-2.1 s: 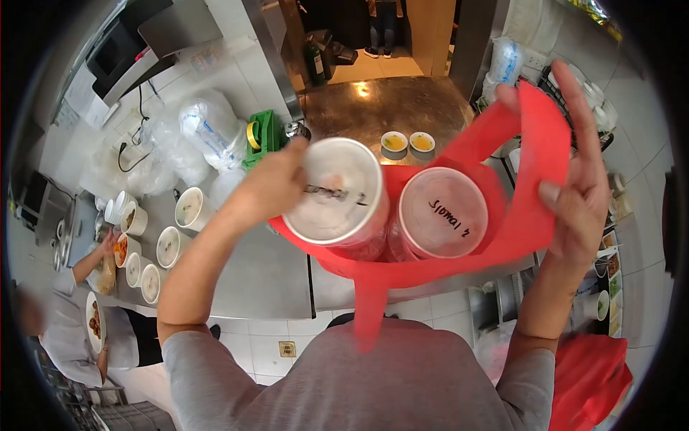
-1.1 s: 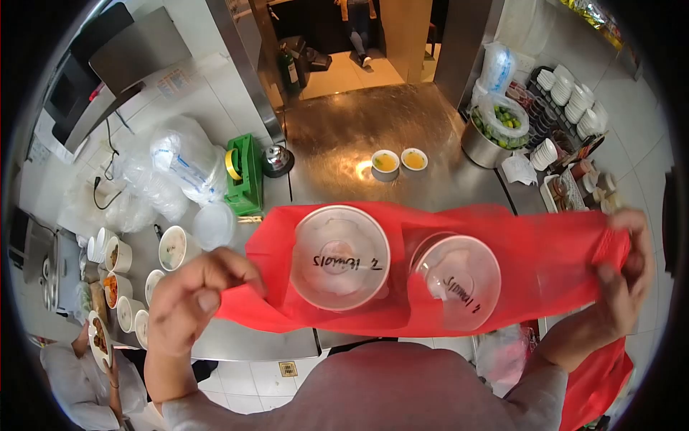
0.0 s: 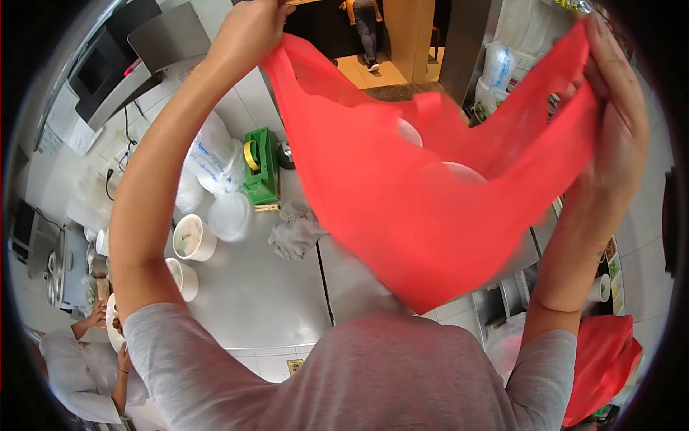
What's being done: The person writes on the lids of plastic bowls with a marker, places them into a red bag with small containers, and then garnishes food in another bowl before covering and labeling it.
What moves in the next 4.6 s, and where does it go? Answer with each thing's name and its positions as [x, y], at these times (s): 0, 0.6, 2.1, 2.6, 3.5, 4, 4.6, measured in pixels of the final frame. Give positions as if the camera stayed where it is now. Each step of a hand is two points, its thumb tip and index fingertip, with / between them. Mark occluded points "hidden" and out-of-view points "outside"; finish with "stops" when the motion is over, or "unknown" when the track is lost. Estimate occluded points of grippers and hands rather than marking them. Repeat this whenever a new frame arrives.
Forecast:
red tote bag: [420, 205] [327, 163] [346, 158] [337, 135] [340, 143] stops
lidded bowl labeled siomai: [407, 134] [308, 105] hidden hidden hidden hidden hidden
small cup of yellow sauce: hidden hidden hidden hidden [407, 147] [411, 149] [471, 165]
small cup of yellow sauce: [422, 152] [422, 152] [422, 152] [422, 152] [424, 150] [438, 139] [456, 135]
left hand: [289, 6]/[278, 2] [280, 19]/[268, 24] [312, 157]/[317, 156] [318, 140]/[322, 139] [418, 154]/[398, 134] [423, 156]/[404, 136] [478, 175]/[467, 155]
right hand: [603, 41]/[585, 18] [305, 104]/[309, 110] [372, 139]/[371, 135] [367, 121]/[367, 116] [431, 159]/[420, 136] [449, 145]/[433, 130] [470, 133]/[449, 116]

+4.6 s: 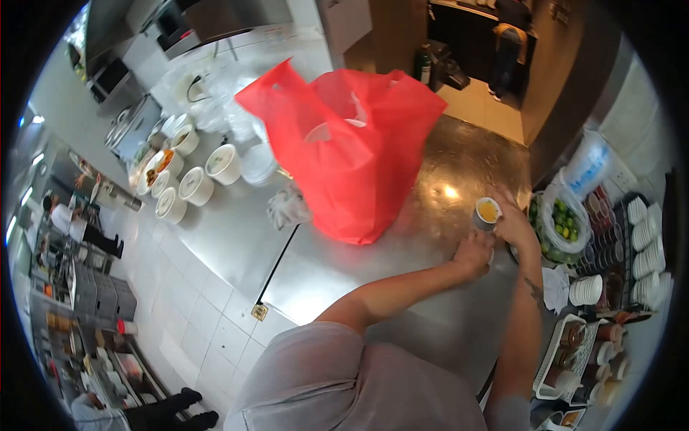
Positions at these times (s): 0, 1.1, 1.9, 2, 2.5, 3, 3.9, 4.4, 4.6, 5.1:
lidded white bowl of wontons: [223, 164] [219, 164] [239, 194] stops
lidded white bowl of wontons: [170, 205] [176, 214] [190, 229] [199, 232] [231, 236] [241, 238] stops
lidded white bowl of wontons: [163, 184] [163, 184] [170, 187] [177, 194] [215, 210] stops
white bowl of orange food: [167, 162] [167, 162] [167, 162] [167, 162] [167, 162] [166, 162] [179, 203] stops
white plate of rice and meat: [149, 176] [149, 176] [149, 176] [149, 176] [149, 176] [149, 176] [149, 176] [158, 175] [155, 178] [163, 195]
left hand: [486, 269]/[490, 241] [161, 213]/[163, 210] [160, 190]/[163, 189] [164, 196]/[167, 193] [194, 208]/[200, 204] [163, 169]/[166, 169] [157, 177]/[161, 179] [145, 192]/[148, 190] [142, 196]/[146, 192] [132, 219]/[136, 214]
right hand: [503, 220]/[492, 188] [222, 167]/[235, 154] [182, 242]/[179, 223] [186, 251]/[181, 233] [228, 263]/[219, 243] [173, 242]/[169, 231] [178, 214]/[185, 207] [152, 192]/[154, 187] [148, 198]/[148, 193] [161, 314]/[169, 302]

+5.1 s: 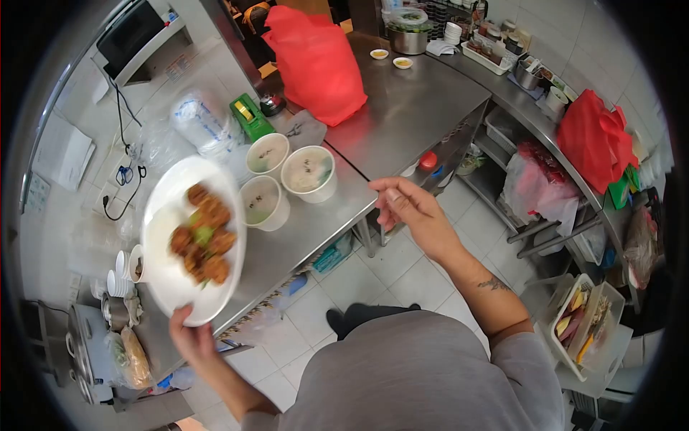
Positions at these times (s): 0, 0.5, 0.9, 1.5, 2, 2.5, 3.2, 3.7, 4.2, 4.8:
white plate of rice and meat: [195, 239] [429, 128] [437, 100] [433, 83] stops
left hand: [185, 308]/[183, 301] [421, 149]/[423, 154] [445, 67]/[439, 67] [452, 75]/[442, 72] [462, 55]/[457, 50] [450, 73]/[450, 70] [483, 14]/[480, 14] [552, 99]/[549, 83] [326, 288]/[326, 283] [300, 283]/[301, 281]
right hand: [389, 193]/[372, 186] [475, 114]/[466, 115] [471, 83]/[465, 86] [455, 90]/[465, 67] [458, 90]/[463, 66] [464, 87]/[465, 65] [453, 86]/[458, 61] [464, 120]/[465, 95] [377, 140]/[368, 133] [326, 135]/[320, 129]

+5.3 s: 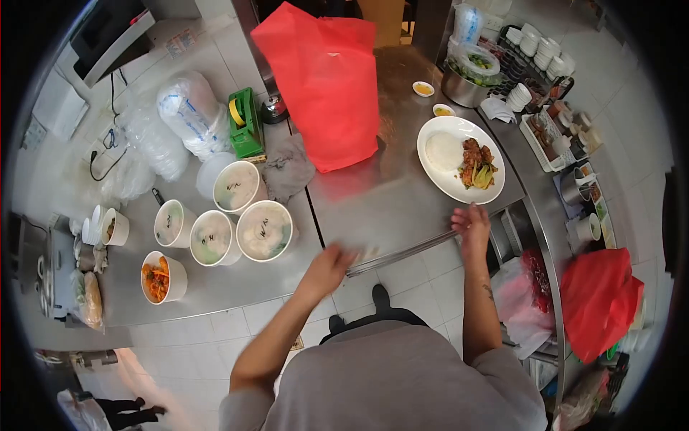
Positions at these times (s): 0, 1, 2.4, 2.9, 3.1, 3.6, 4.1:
white bowl of brown stew: [113, 227] [113, 227] [313, 176] [364, 188] [364, 188] [364, 179] [372, 177]
gray cleaning cloth: [287, 167] [287, 167] [427, 229] [353, 270] [313, 232] [337, 191] [354, 202]
wooden clothespin: [364, 254] hidden [423, 164] stops
left hand: [353, 253]/[339, 260] [154, 205]/[161, 209] [269, 165]/[288, 155] [351, 271]/[346, 256] [319, 230]/[318, 227] [342, 218]/[335, 190] [352, 219]/[350, 204]
right hand: [470, 204]/[472, 200] [343, 156]/[348, 178] [452, 214]/[452, 197] [383, 241]/[374, 235] [402, 171]/[393, 172] [380, 184]/[393, 183] [383, 187]/[395, 195]

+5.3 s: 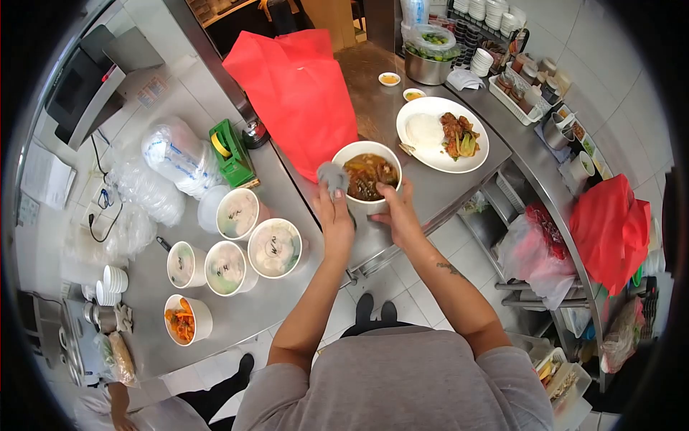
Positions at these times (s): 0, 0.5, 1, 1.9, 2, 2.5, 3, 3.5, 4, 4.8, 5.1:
white bowl of brown stew: [366, 175] [365, 221] [371, 194] [325, 182] [334, 179] [348, 169] [348, 166] [344, 191] [444, 167] [578, 172] [576, 168]
gray cleaning cloth: [333, 181] [335, 200] [316, 208] [378, 159] [378, 160] [392, 209] [363, 206] [391, 160] [414, 185] stops
left hand: [330, 193]/[321, 186] [343, 180]/[347, 178] [330, 181]/[332, 172] [294, 176]/[308, 177] [307, 174]/[323, 175] [322, 172]/[339, 175] [341, 185]/[343, 177] [326, 210]/[330, 203] [407, 155]/[409, 153] [598, 154]/[599, 152] [595, 158]/[596, 161]
right hand: [384, 184]/[395, 179] [372, 195]/[363, 181] [394, 177]/[385, 171] [377, 179]/[371, 184] [372, 183]/[368, 186] [410, 215]/[418, 185] [365, 218]/[381, 181] [371, 157]/[367, 161] [486, 176]/[465, 171] [585, 192]/[580, 190] [584, 186]/[579, 186]

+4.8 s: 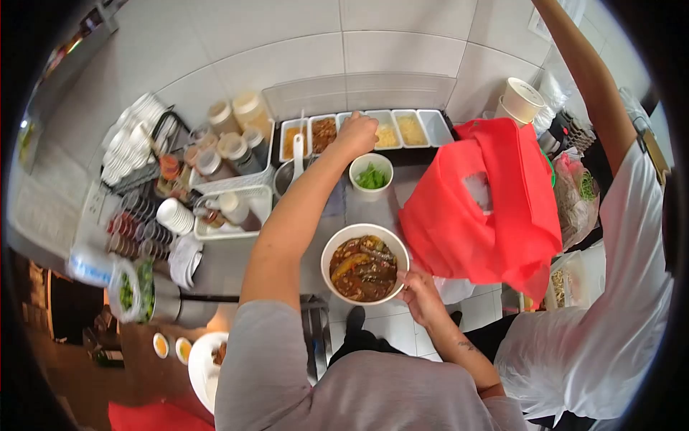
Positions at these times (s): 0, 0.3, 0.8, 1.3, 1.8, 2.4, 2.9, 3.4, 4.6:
white bowl of brown stew: [365, 265] [360, 262] [360, 238] [337, 241] [329, 251] [331, 248] [317, 254] [327, 353] hidden
squeeze bottle of dark sauce: [238, 211] [238, 211] [238, 211] [238, 211] [239, 208] [281, 242] [244, 210] hidden hidden
left hand: [372, 139]/[372, 131] [374, 129]/[378, 128] [374, 157]/[382, 154] [325, 249]/[328, 238] [257, 212]/[228, 200] [288, 257]/[299, 233] [256, 217]/[232, 195] [258, 403]/[247, 392] unknown
right hand: [400, 274]/[392, 260] [392, 252]/[387, 240] [392, 241]/[385, 233] [364, 253]/[357, 248] [362, 265]/[356, 258] [365, 261]/[361, 249] [348, 265]/[345, 249] [362, 377]/[343, 359] unknown

